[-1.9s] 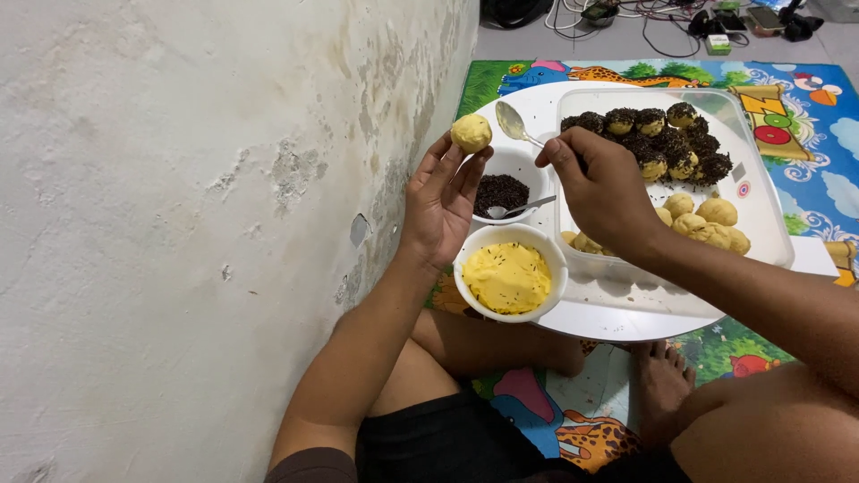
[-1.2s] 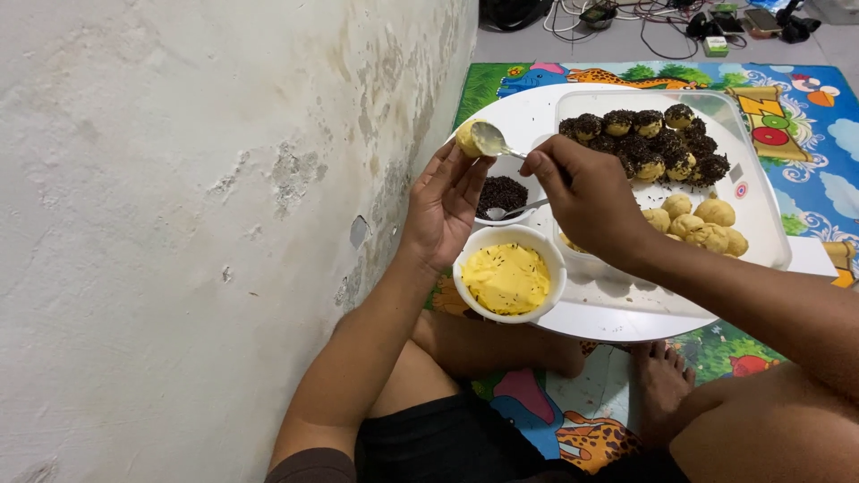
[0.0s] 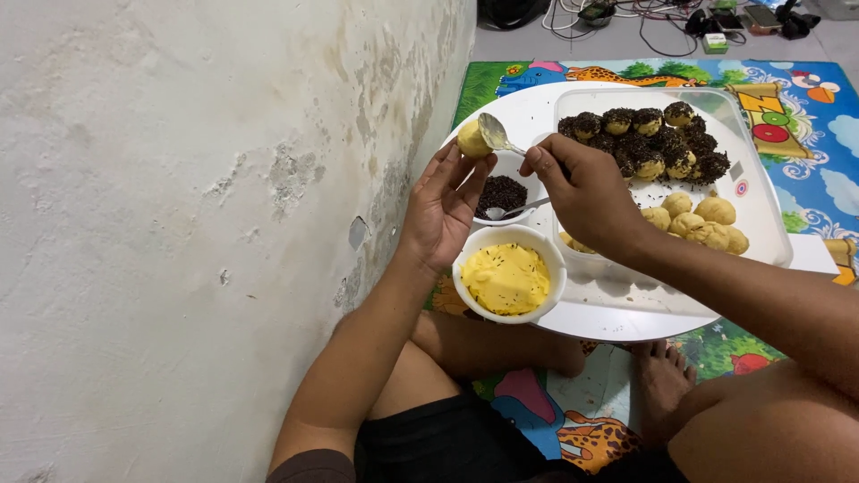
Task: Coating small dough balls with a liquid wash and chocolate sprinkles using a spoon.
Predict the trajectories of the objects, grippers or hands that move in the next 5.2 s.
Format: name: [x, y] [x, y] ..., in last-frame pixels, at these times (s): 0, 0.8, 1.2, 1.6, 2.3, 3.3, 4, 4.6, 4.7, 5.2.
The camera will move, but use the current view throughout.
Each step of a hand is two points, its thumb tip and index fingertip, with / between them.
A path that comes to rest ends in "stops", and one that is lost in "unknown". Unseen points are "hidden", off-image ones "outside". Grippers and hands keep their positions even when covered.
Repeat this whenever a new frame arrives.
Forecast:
pale yellow dough ball: [472, 140] [459, 132] [463, 137] [468, 134] [481, 154] [461, 147] [472, 154] [487, 159] [485, 157] [466, 144]
butter-smeared metal spoon: [519, 152] [522, 162] [516, 155] [531, 148] [536, 146] [529, 173] [527, 163] stops
left hand: [448, 155]/[458, 140] [439, 152]/[442, 135] [444, 154]/[452, 138] [449, 152]/[454, 136] [449, 155]/[473, 151] [429, 151]/[462, 144] [440, 161]/[462, 153] [460, 166]/[472, 141] [463, 163]/[468, 138] [453, 155]/[448, 129]
right hand: [538, 153]/[524, 174] [537, 159]/[537, 180] [533, 155]/[526, 177] [551, 142]/[537, 167] [557, 132]/[552, 177] [548, 155]/[572, 191] [547, 148]/[556, 190] [556, 141]/[553, 184] [553, 141]/[556, 180] [555, 141]/[562, 175]

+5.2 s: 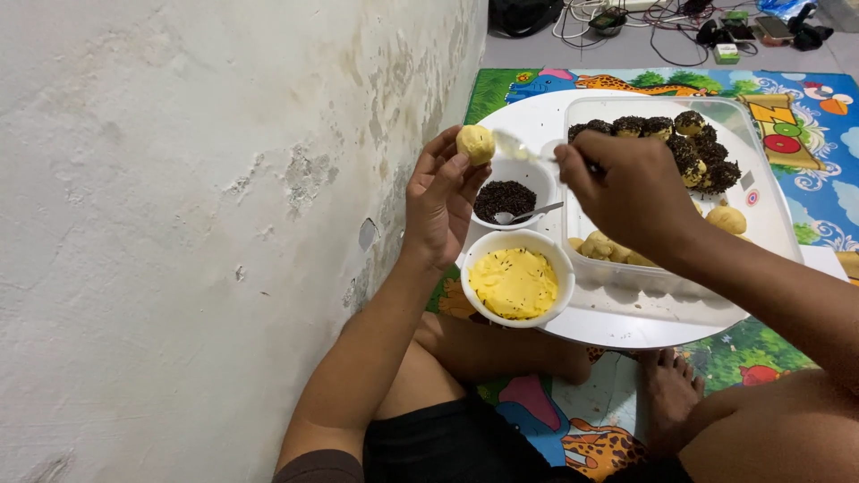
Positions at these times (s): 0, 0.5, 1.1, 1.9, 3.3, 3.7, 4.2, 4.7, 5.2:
pale yellow dough ball: [475, 145] [475, 141] [490, 152] [493, 150] [479, 140] [474, 138] [485, 144] [484, 143] [475, 138]
butter-smeared metal spoon: [541, 160] [530, 163] [536, 155] [513, 177] [539, 148] [526, 157] [537, 142] [551, 143] [541, 161]
left hand: [461, 155]/[457, 129] [463, 156]/[460, 131] [494, 170]/[471, 140] [501, 170]/[473, 138] [451, 155]/[466, 141] [451, 152]/[460, 130] [453, 155]/[467, 133] [453, 153]/[469, 131] [446, 152]/[461, 132]
right hand: [564, 142]/[571, 177] [545, 159]/[550, 188] [553, 147]/[557, 180] [533, 170]/[539, 194] [559, 140]/[554, 171] [545, 157]/[544, 184] [558, 136]/[551, 168] [570, 135]/[567, 166] [560, 158]/[562, 178]

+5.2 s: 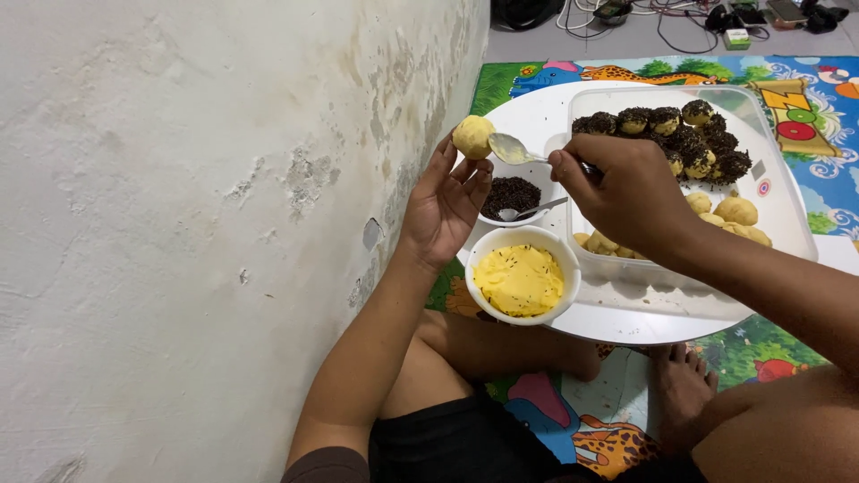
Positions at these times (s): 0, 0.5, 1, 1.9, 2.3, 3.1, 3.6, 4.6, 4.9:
pale yellow dough ball: [474, 137] [476, 144] [484, 143] [465, 134] [483, 146] [468, 143] [490, 154] [474, 145] [471, 145]
butter-smeared metal spoon: [540, 158] [532, 154] [536, 138] [522, 169] [533, 154] [531, 166] [536, 156] [536, 155] [522, 155]
left hand: [445, 151]/[459, 130] [447, 150]/[458, 135] [453, 153]/[466, 137] [444, 151]/[448, 134] [463, 161]/[461, 142] [462, 155]/[445, 138] [490, 169]/[467, 144] [451, 154]/[447, 147] [462, 158]/[449, 147]
right hand: [559, 155]/[561, 175] [549, 145]/[552, 174] [558, 132]/[547, 165] [541, 162]/[538, 191] [552, 150]/[545, 183] [545, 164]/[551, 186] [558, 149]/[558, 179] [556, 143]/[553, 175] [539, 153]/[543, 177]

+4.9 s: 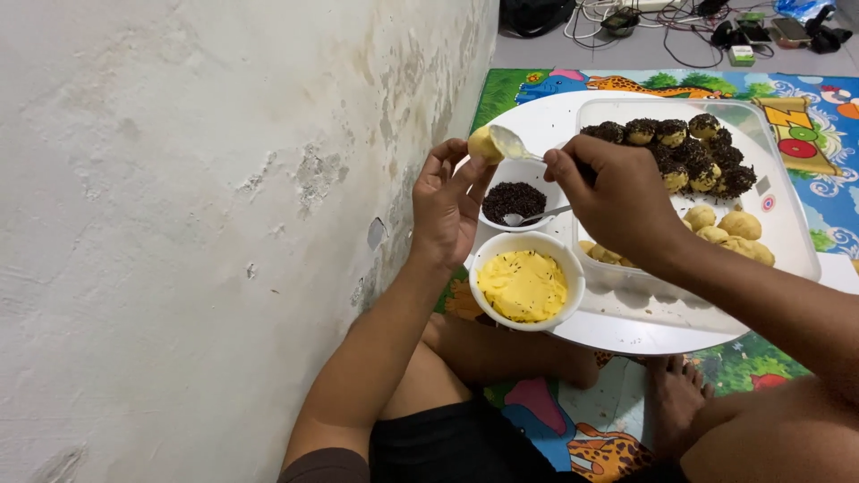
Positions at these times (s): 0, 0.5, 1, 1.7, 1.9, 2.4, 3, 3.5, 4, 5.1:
pale yellow dough ball: [483, 145] [479, 140] [484, 141] [497, 144] [496, 148] [499, 150] [494, 150] [487, 147] [498, 155] [503, 157]
butter-smeared metal spoon: [536, 157] [550, 157] [532, 160] [515, 175] [537, 145] [542, 142] [535, 151] [546, 162] [539, 163] [533, 164]
left hand: [474, 157]/[461, 145] [475, 152]/[458, 134] [495, 161]/[469, 136] [501, 165]/[470, 135] [505, 167]/[471, 136] [507, 170]/[475, 137] [508, 173]/[477, 144] [502, 169]/[470, 142] [516, 179]/[483, 147] [518, 178]/[488, 147]
right hand: [552, 155]/[555, 180] [568, 147]/[569, 178] [549, 158]/[550, 182] [529, 171]/[532, 194] [557, 144]/[555, 172] [560, 138]/[556, 172] [551, 154]/[556, 183] [563, 161]/[565, 182] [557, 165]/[560, 187] [557, 162]/[553, 190]

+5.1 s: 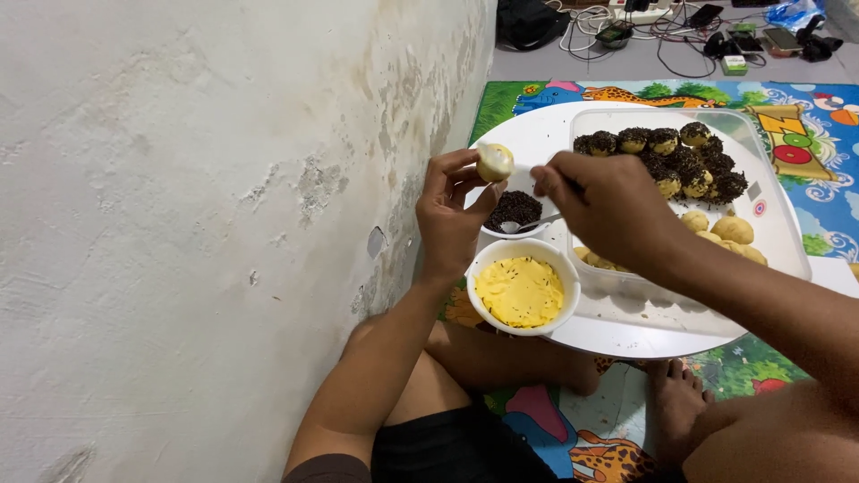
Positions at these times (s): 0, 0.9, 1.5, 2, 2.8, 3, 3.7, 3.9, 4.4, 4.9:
pale yellow dough ball: [495, 162] [497, 153] [491, 153] [487, 157] [492, 166] [501, 174] [506, 177] [507, 177] [472, 141] [479, 136]
butter-smeared metal spoon: [525, 169] [528, 174] [541, 150] [538, 161] [548, 153] [539, 159] [545, 152] [547, 152] [545, 246] [555, 289]
left hand: [511, 183]/[480, 154] [501, 183]/[478, 151] [471, 166]/[471, 138] [456, 168]/[475, 152] [460, 170]/[480, 149] [470, 173]/[493, 154] [473, 174]/[497, 157] [473, 174]/[497, 157] [446, 154]/[463, 135] [460, 143]/[468, 132]
right hand: [548, 167]/[545, 194] [547, 168]/[549, 191] [559, 143]/[558, 179] [557, 154]/[556, 187] [567, 144]/[566, 176] [559, 149]/[560, 177] [562, 140]/[563, 169] [566, 142]/[565, 165] [551, 248]/[563, 255] [546, 197]/[551, 197]

